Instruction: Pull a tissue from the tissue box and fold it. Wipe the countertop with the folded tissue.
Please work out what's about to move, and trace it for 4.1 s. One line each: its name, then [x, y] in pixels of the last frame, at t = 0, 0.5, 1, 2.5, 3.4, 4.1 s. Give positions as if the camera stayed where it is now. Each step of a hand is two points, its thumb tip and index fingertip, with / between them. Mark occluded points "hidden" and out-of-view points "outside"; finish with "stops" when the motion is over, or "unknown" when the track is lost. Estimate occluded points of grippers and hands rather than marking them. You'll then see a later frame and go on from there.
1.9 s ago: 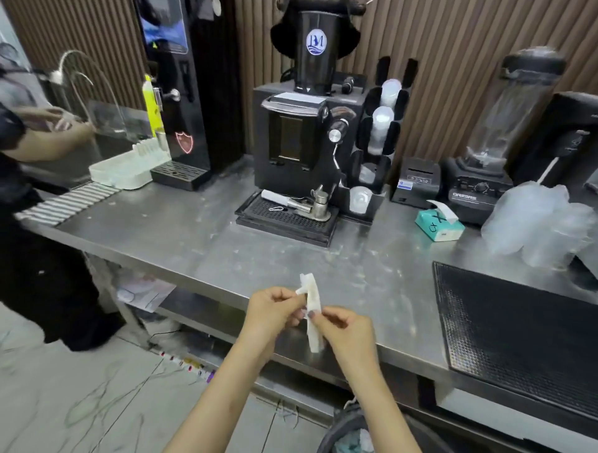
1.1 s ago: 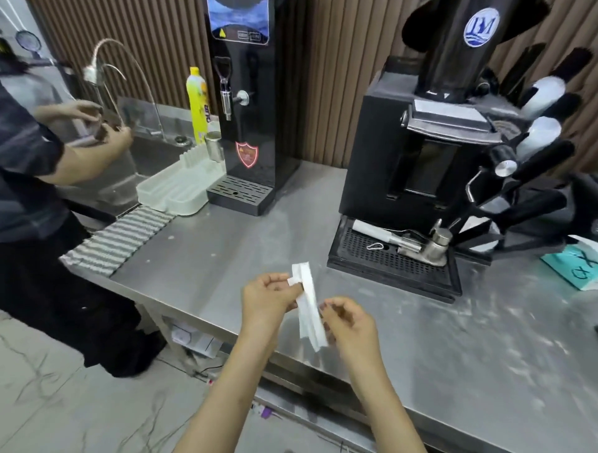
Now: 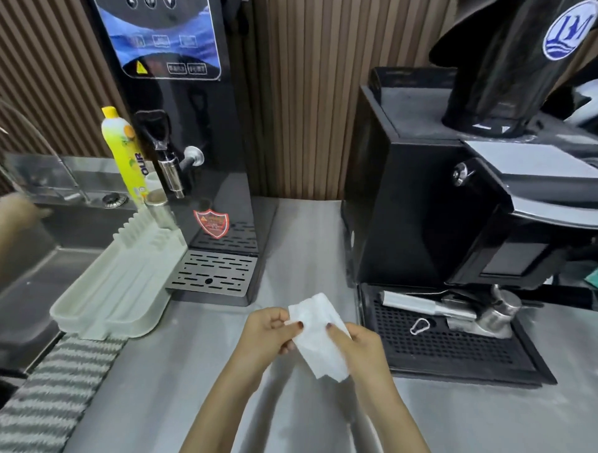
white paper tissue: [320, 336] [301, 316] [308, 265] [279, 251] [298, 319] [326, 281]
left hand: [299, 324]/[293, 332] [279, 314]/[278, 320] [244, 338]/[227, 336] [241, 337]/[223, 326] [242, 338]/[224, 317] [241, 339]/[225, 316]
right hand: [328, 329]/[327, 345] [306, 321]/[298, 309] [293, 278]/[304, 262] [283, 266]/[270, 256] [300, 342]/[284, 332] [331, 294]/[315, 278]

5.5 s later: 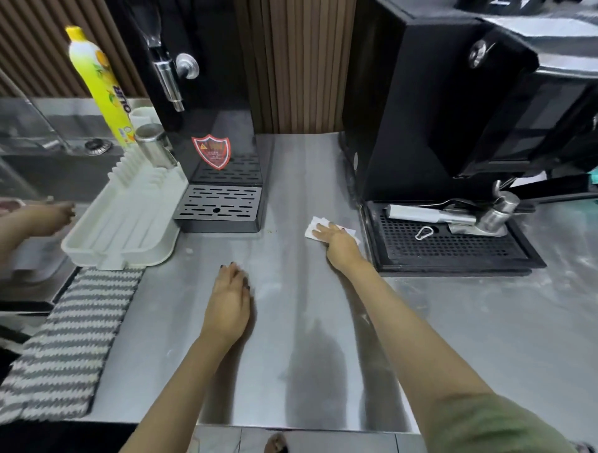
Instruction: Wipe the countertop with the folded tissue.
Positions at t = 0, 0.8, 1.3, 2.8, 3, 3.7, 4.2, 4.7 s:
white paper tissue: [324, 230] [323, 250] [305, 328] [353, 345] [443, 343] [358, 277] [339, 300] [350, 305]
left hand: [242, 285]/[240, 272] [244, 306]/[231, 283] [242, 305]/[232, 283] [294, 295]/[290, 273] [292, 292]/[287, 269] [288, 292]/[281, 267] stops
right hand: [332, 241]/[312, 229] [326, 261]/[312, 249] [326, 358]/[299, 322] [369, 391]/[338, 342] [441, 359]/[428, 332] [357, 298]/[344, 274] [338, 309]/[327, 287] [370, 325]/[364, 301]

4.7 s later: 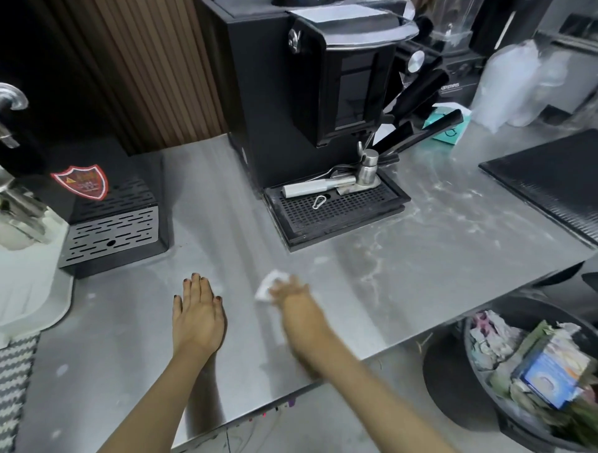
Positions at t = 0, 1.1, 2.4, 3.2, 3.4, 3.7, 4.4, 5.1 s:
white paper tissue: [273, 286] [367, 294] [377, 296] [343, 296] [340, 299] [345, 286] [355, 235] [333, 240]
left hand: [212, 296]/[200, 276] [308, 279]/[296, 256] [309, 279]/[300, 256] [309, 280]/[299, 256] [299, 276]/[284, 255] [291, 274]/[272, 256] stops
right hand: [294, 296]/[285, 277] [373, 313]/[359, 287] [375, 306]/[378, 304] [353, 357]/[341, 329] [353, 360]/[336, 328] [360, 320]/[339, 308] [365, 247]/[347, 228] [345, 248]/[336, 239]

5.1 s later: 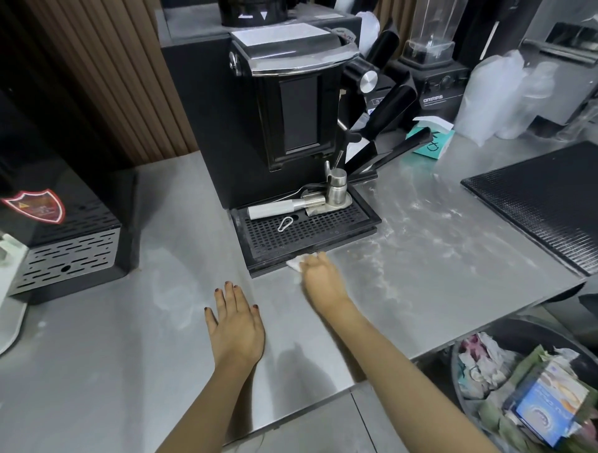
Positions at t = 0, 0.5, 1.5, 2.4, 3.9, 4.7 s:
white paper tissue: [299, 263] [274, 292] [374, 297] [384, 313] [386, 304] [446, 261]
left hand: [249, 303]/[232, 282] [248, 303]/[232, 282] [248, 304]/[232, 284] [314, 304]/[317, 285] [336, 295]/[321, 266] [365, 282]/[344, 255]
right hand: [310, 272]/[303, 261] [284, 309]/[273, 300] [387, 312]/[375, 287] [381, 341]/[369, 317] [414, 346]/[380, 320] [467, 287]/[442, 267]

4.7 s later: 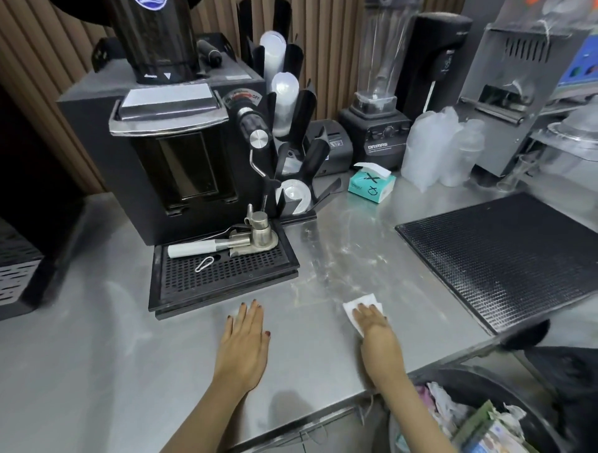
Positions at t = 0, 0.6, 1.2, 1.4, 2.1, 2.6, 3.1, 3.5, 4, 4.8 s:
white paper tissue: [362, 310] [311, 275] [320, 274] [328, 292] [317, 352] [336, 348] [331, 334] [396, 310] [391, 236] [347, 237]
left hand: [263, 331]/[257, 299] [254, 323]/[245, 296] [251, 321]/[244, 297] [252, 319]/[244, 294] [252, 320]/[245, 296] [252, 320]/[245, 297] [253, 319]/[246, 296] [302, 328]/[302, 321] [336, 286]/[317, 268] [337, 288]/[316, 272]
right hand: [377, 340]/[359, 316] [321, 289]/[308, 267] [330, 290]/[315, 268] [336, 299]/[328, 289] [340, 371]/[307, 346] [352, 361]/[330, 328] [346, 353]/[327, 319] [414, 333]/[392, 301] [403, 250]/[390, 239] [369, 250]/[345, 240]

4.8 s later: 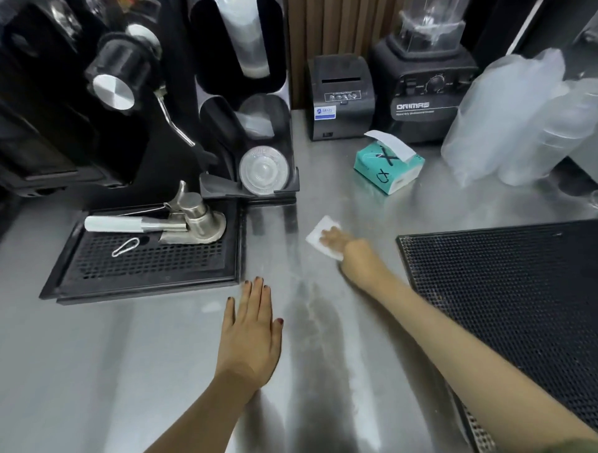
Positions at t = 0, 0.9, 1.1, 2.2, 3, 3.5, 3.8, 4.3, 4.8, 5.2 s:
white paper tissue: [326, 236] [319, 213] [292, 207] [311, 264] [364, 221] [434, 205] [370, 230] [372, 210] [353, 257] [363, 208]
left hand: [276, 317]/[264, 282] [274, 319]/[263, 295] [276, 315]/[265, 282] [274, 316]/[263, 288] [274, 320]/[264, 279] stops
right hand: [350, 260]/[324, 240] [327, 220]/[318, 206] [306, 220]/[292, 200] [328, 273]/[307, 257] [377, 238]/[360, 216] [443, 223]/[440, 214] [388, 236]/[366, 231] [390, 227]/[371, 216] [370, 271]/[359, 266] [370, 221]/[362, 212]

